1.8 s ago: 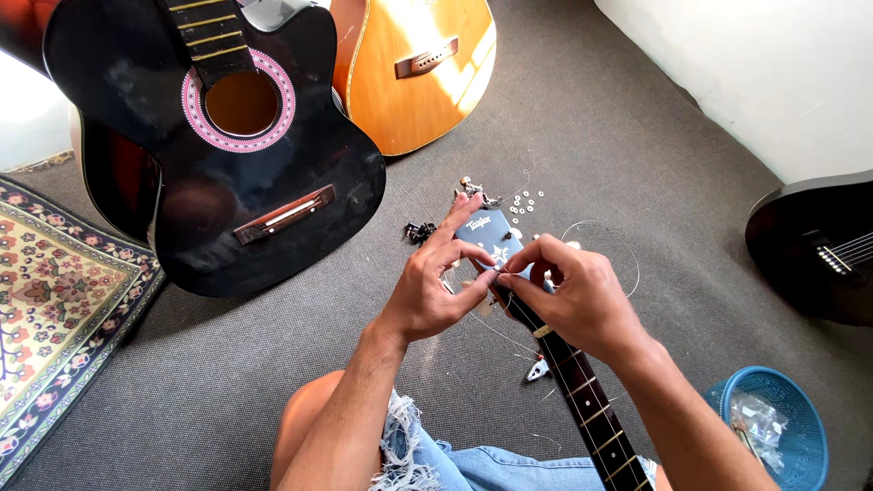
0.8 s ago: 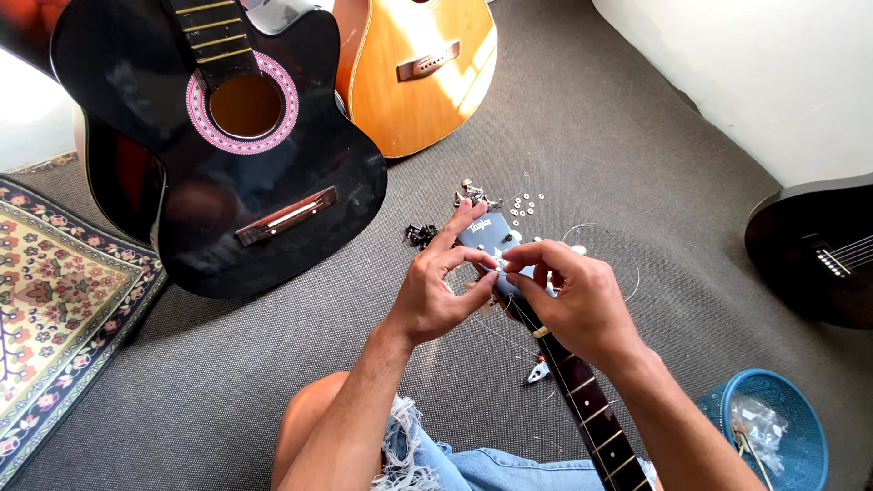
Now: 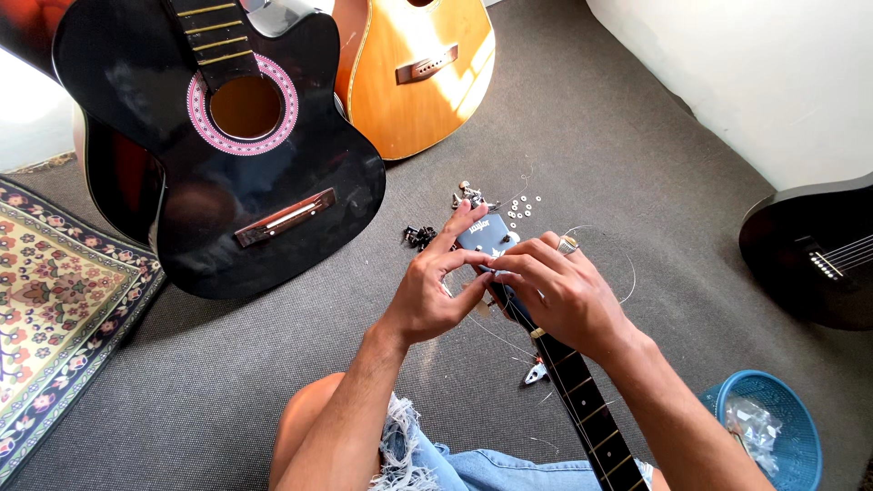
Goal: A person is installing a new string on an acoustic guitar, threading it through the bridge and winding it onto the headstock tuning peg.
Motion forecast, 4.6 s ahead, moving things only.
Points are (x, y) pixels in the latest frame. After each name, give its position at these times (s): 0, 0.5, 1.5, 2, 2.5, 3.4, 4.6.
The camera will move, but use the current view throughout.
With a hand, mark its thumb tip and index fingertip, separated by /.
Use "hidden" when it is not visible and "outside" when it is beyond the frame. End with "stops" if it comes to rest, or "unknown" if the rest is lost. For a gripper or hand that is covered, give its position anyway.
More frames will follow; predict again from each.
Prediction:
orange Taylor acoustic guitar: (573, 385) (574, 383) (580, 400) (577, 392) (576, 386) (579, 388) (596, 415)
thin metal guitar string: (494, 273) (494, 273) (499, 283) (499, 278) (500, 280) (504, 288) (522, 304)
left hand: (494, 278)/(498, 267) (490, 278)/(493, 268) (493, 266)/(492, 266) (490, 263)/(490, 264) (490, 260)/(488, 260) (486, 244)/(487, 248) (491, 245)/(491, 246)
right hand: (501, 274)/(494, 270) (504, 269)/(504, 269) (506, 283)/(512, 286) (507, 278)/(509, 272) (511, 282)/(510, 277) (516, 297)/(515, 285) (553, 346)/(558, 344)

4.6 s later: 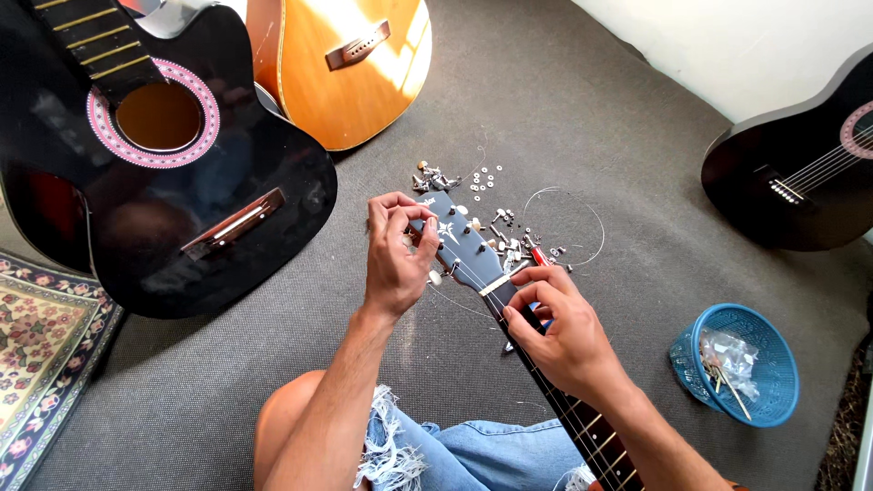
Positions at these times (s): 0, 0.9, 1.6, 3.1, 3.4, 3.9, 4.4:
orange Taylor acoustic guitar: (552, 375) (536, 355) (532, 352) (544, 345) stops
thin metal guitar string: (471, 278) (437, 236) (448, 241) (469, 243) stops
left hand: (430, 224)/(432, 225) (429, 223)/(428, 221) (421, 227)/(414, 217) (433, 237)/(445, 271) (443, 251)/(442, 258) (442, 245)/(443, 260) (440, 244)/(442, 263)
right hand: (506, 314)/(512, 312) (439, 232)/(437, 228) (452, 234)/(453, 236) (473, 221)/(472, 225) stops

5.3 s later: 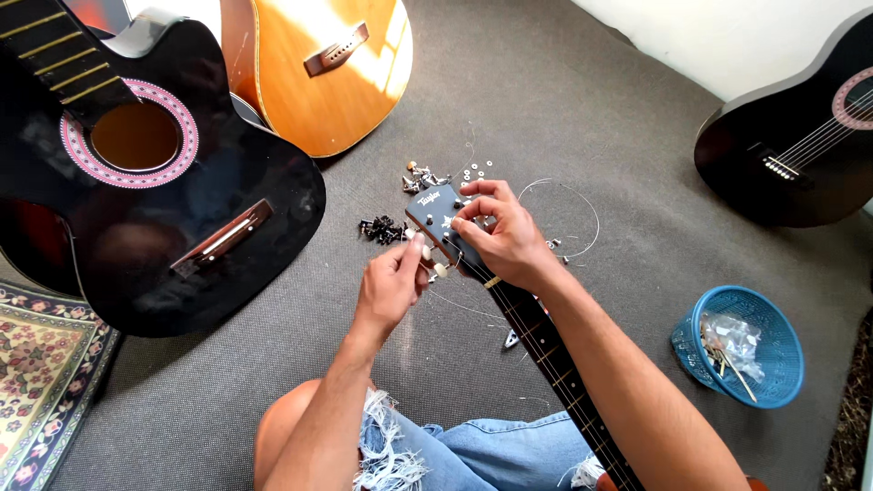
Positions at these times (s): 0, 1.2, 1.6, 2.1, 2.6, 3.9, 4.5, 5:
right hand: (459, 222)/(457, 224) (461, 232)/(463, 232) (460, 231)/(462, 231) (459, 233)/(461, 233) (458, 234)/(456, 229) (455, 236)/(456, 234) stops

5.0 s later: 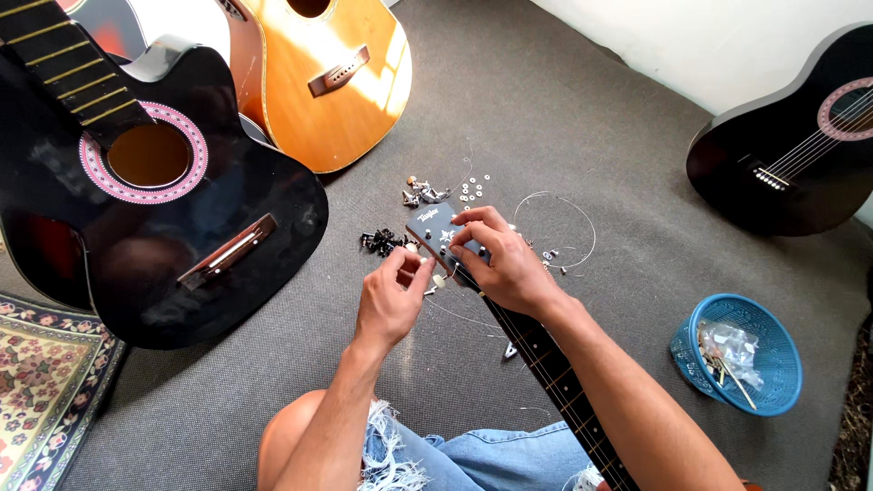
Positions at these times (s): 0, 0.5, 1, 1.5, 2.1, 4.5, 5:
orange Taylor acoustic guitar: (539, 355) (540, 358) (541, 355) (542, 355) (559, 379) (536, 369) (529, 368)
thin metal guitar string: (450, 254) (451, 256) (453, 254) (460, 265) (475, 285) (461, 288) (452, 288)
left hand: (431, 257)/(426, 273) (418, 246)/(431, 277) (434, 260)/(427, 271) (424, 255)/(430, 276) (435, 267)/(431, 275) (421, 274)/(419, 283) (406, 271)/(419, 294)
right hand: (454, 252)/(458, 249) (455, 254)/(455, 250) (456, 255)/(455, 250) (471, 265)/(463, 253) (615, 458)/(608, 416) unknown

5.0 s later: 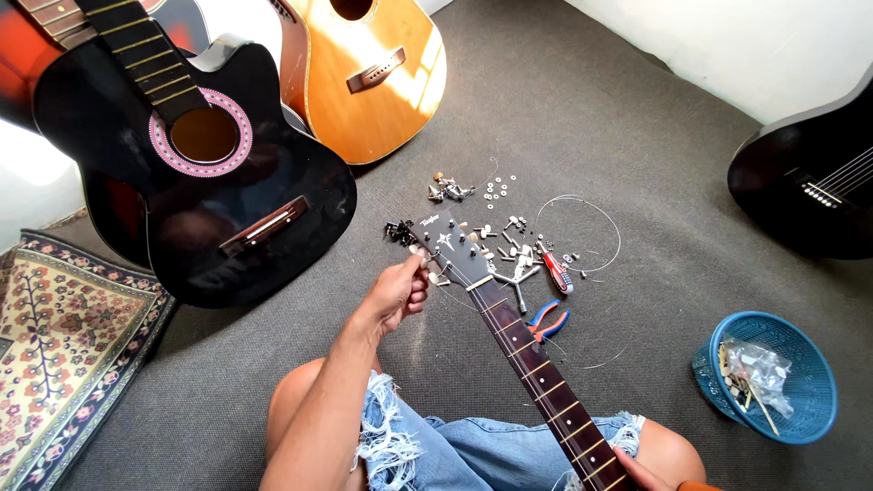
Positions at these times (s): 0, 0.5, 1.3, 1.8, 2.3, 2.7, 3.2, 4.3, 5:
orange Taylor acoustic guitar: (529, 359) (535, 356) (538, 366) (540, 363) (534, 363) (538, 365) (538, 365) (548, 376) (547, 377)
left hand: (418, 256)/(429, 279) (434, 256)/(428, 268) (433, 254)/(427, 272) (437, 261)/(432, 262) (426, 249)/(428, 276) (434, 258)/(433, 268) (430, 257)/(433, 264) (435, 253)/(436, 266) (432, 250)/(436, 267)

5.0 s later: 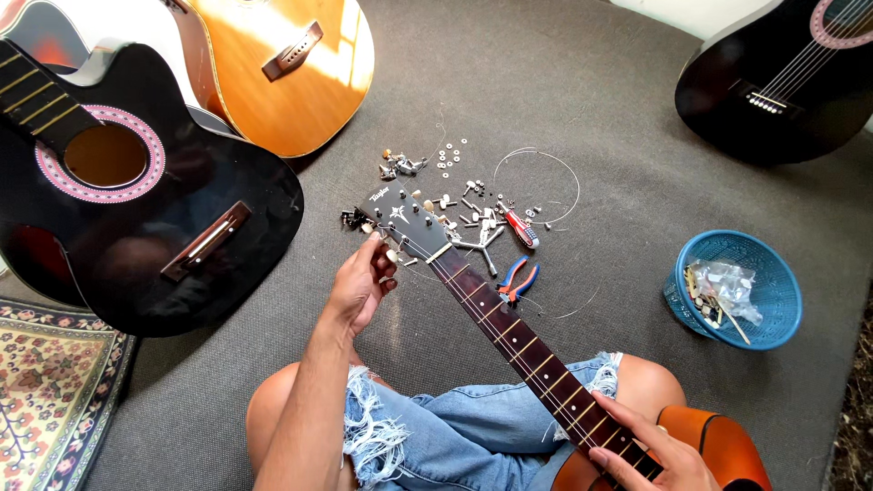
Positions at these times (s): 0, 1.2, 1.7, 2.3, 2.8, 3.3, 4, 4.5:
orange Taylor acoustic guitar: (513, 338) (495, 320) (499, 320) (504, 327) (505, 329) (501, 326) (474, 357) (480, 376)
thin metal guitar string: (419, 251) (417, 250) (415, 250) (416, 250) (417, 251) (416, 250) (373, 268) (368, 272)
left hand: (377, 233)/(385, 251) (363, 237)/(388, 249) (372, 240)/(376, 252) (380, 239)/(385, 250) (380, 238)/(385, 250) (375, 237)/(381, 249) (309, 226)/(331, 235) (310, 220)/(334, 260)
right hand: (598, 455)/(599, 395) (562, 442)/(588, 390) (573, 449)/(597, 392) (594, 449)/(601, 392) (593, 439)/(597, 395) (577, 420)/(583, 426) (553, 488)/(571, 420) (628, 287)/(614, 265)

